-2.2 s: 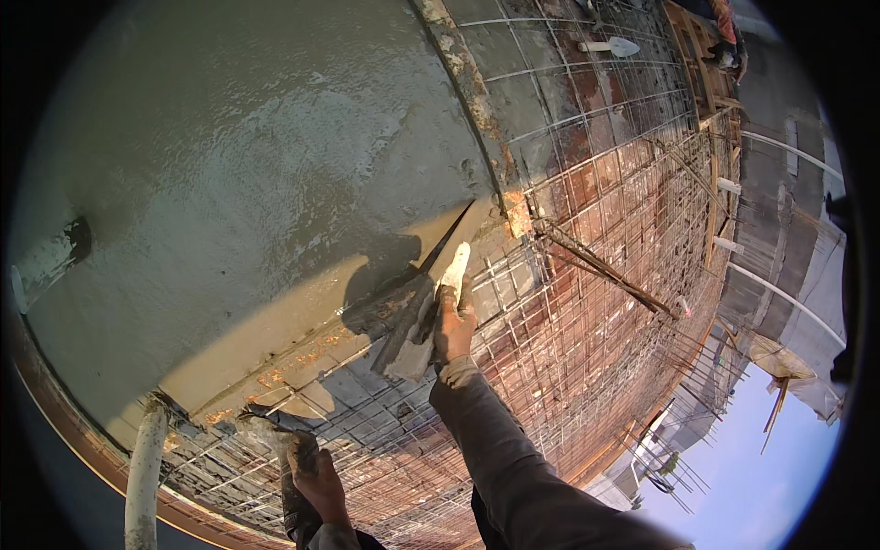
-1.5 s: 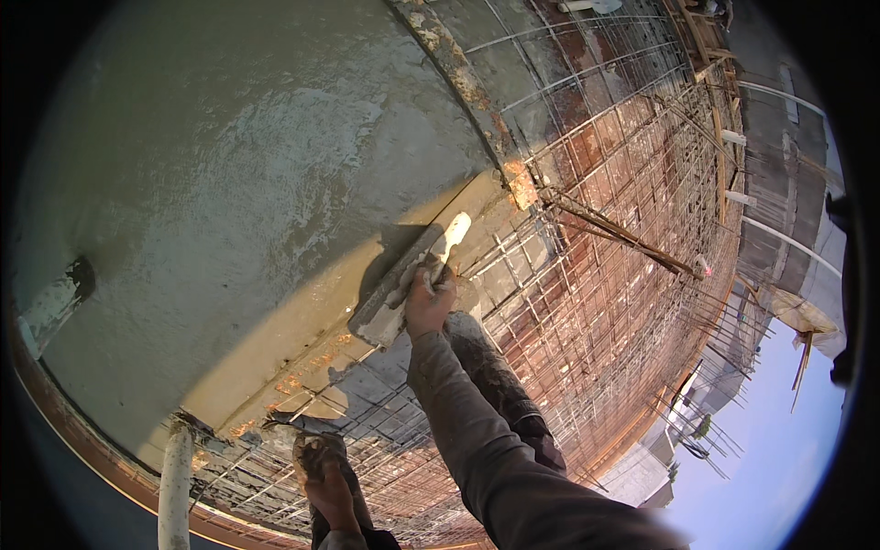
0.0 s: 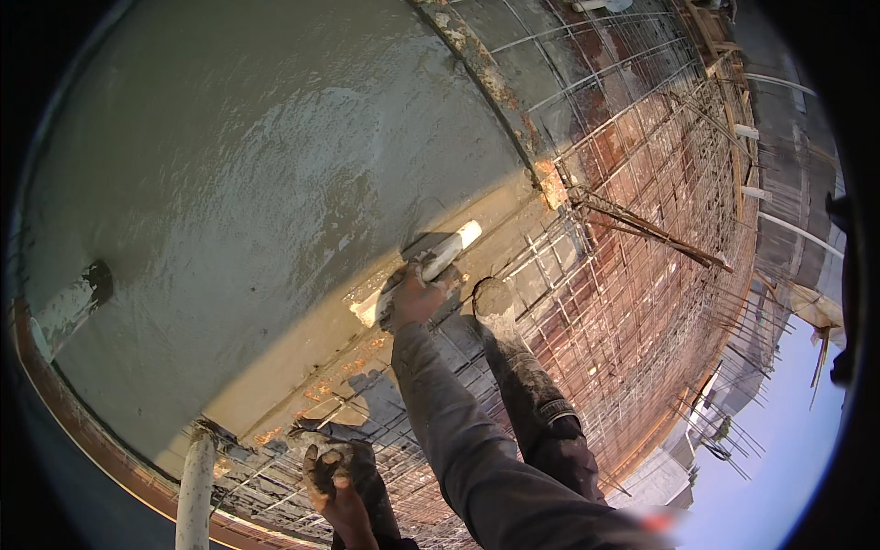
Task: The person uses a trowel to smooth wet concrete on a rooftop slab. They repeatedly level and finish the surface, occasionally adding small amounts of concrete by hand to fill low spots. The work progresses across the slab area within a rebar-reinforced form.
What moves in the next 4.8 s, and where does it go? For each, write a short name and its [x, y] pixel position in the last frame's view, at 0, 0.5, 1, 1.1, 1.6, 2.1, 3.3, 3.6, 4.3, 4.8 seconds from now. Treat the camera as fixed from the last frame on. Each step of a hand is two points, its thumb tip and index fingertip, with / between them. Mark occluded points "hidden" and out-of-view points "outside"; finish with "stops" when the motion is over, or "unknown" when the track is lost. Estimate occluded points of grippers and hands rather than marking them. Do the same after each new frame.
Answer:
long rectangular finishing trowel with white handle: [426, 268] [423, 254] [434, 139] [401, 165] [422, 273] [327, 350] [453, 136] [393, 173] [265, 382] [329, 331]
left hand: [340, 474]/[315, 451] [336, 474]/[313, 455] [350, 486]/[323, 468] [363, 482]/[336, 464] [397, 461]/[363, 447] [390, 470]/[359, 455] [354, 501]/[326, 475] [354, 507]/[326, 482] [333, 525]/[311, 500] [346, 525]/[322, 497]
right hand: [418, 257]/[448, 258] [406, 263]/[440, 246] [441, 157]/[439, 135] [431, 182]/[420, 158] [459, 269]/[410, 261] [365, 343]/[320, 338] [451, 167]/[459, 143] [403, 201]/[405, 176] [287, 385]/[259, 368] [361, 326]/[309, 328]

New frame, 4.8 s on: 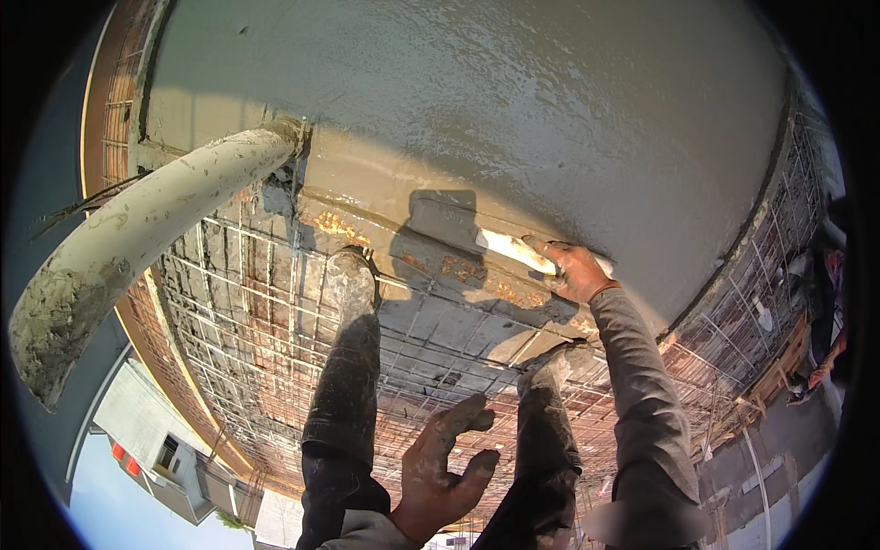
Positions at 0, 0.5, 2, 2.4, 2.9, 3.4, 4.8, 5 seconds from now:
long rectangular finishing trowel with white handle: [529, 253] [629, 175] [600, 374] [575, 347] [571, 343] [563, 539] [550, 546] outside
left hand: [497, 453]/[471, 399] [479, 432]/[457, 379] [315, 466]/[288, 421] [273, 464]/[239, 422] [251, 499]/[223, 469] [221, 467]/[202, 418] outside/[442, 532] unknown
right hand: [550, 282]/[527, 233] [614, 204]/[638, 185] [595, 373]/[594, 377] [562, 348]/[568, 348] [558, 404]/[583, 377] [552, 549]/[569, 534] outside/[533, 549] outside

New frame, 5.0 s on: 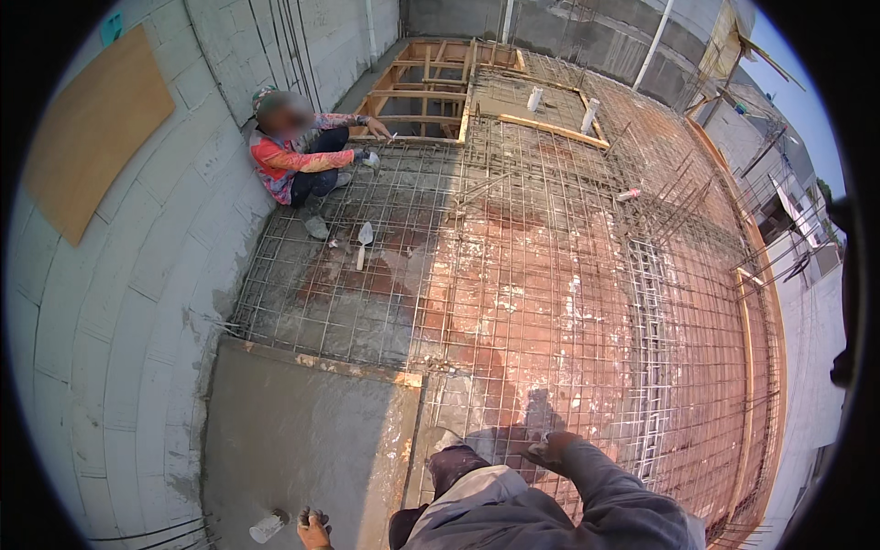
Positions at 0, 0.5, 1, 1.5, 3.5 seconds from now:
long rectangular finishing trowel with white handle: [538, 451] [565, 445] [580, 508] [607, 398] [566, 173]
left hand: [313, 516]/[310, 509] [352, 497]/[349, 489] [371, 540]/[374, 539] [399, 409]/[395, 404] [427, 283]/[427, 289]
right hand: [541, 455]/[551, 442] [570, 474]/[580, 457] [578, 511]/[588, 499] [614, 409]/[620, 398] [570, 163]/[566, 169]

